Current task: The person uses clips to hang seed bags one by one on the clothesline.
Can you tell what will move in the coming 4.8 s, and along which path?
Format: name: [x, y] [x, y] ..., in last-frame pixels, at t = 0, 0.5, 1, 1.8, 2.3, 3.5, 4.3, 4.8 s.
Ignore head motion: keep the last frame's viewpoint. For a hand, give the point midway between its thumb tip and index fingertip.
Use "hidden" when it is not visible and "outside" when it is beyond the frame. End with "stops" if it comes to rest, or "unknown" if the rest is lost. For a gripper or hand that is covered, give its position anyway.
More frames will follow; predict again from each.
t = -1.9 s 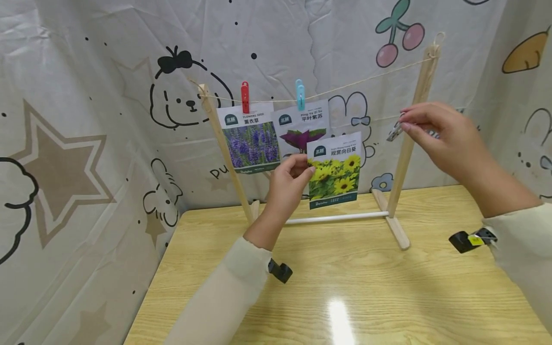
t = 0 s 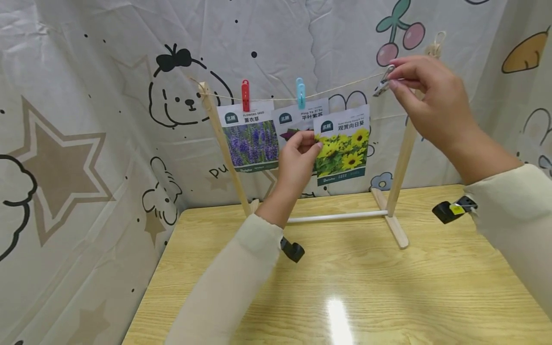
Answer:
sunflower seed packet: [342, 146] [342, 142] [344, 137] [347, 132] stops
gray clothespin: [383, 84] [377, 78] [375, 70] [361, 70] [356, 77] [350, 88] stops
left hand: [319, 141] [318, 137] [320, 133] [322, 127] [322, 126] [323, 122] [323, 126] [321, 128]
right hand: [388, 85] [382, 76] [381, 62] [363, 60] [357, 66] [349, 77] [347, 78] [346, 80]

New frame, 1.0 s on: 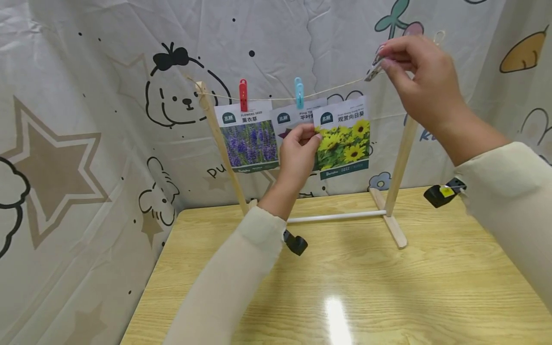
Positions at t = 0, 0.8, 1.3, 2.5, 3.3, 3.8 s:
gray clothespin: [374, 69] [360, 70] [355, 77] [349, 88] stops
right hand: [380, 61] [362, 60] [356, 66] [348, 76] [346, 78] [345, 80]

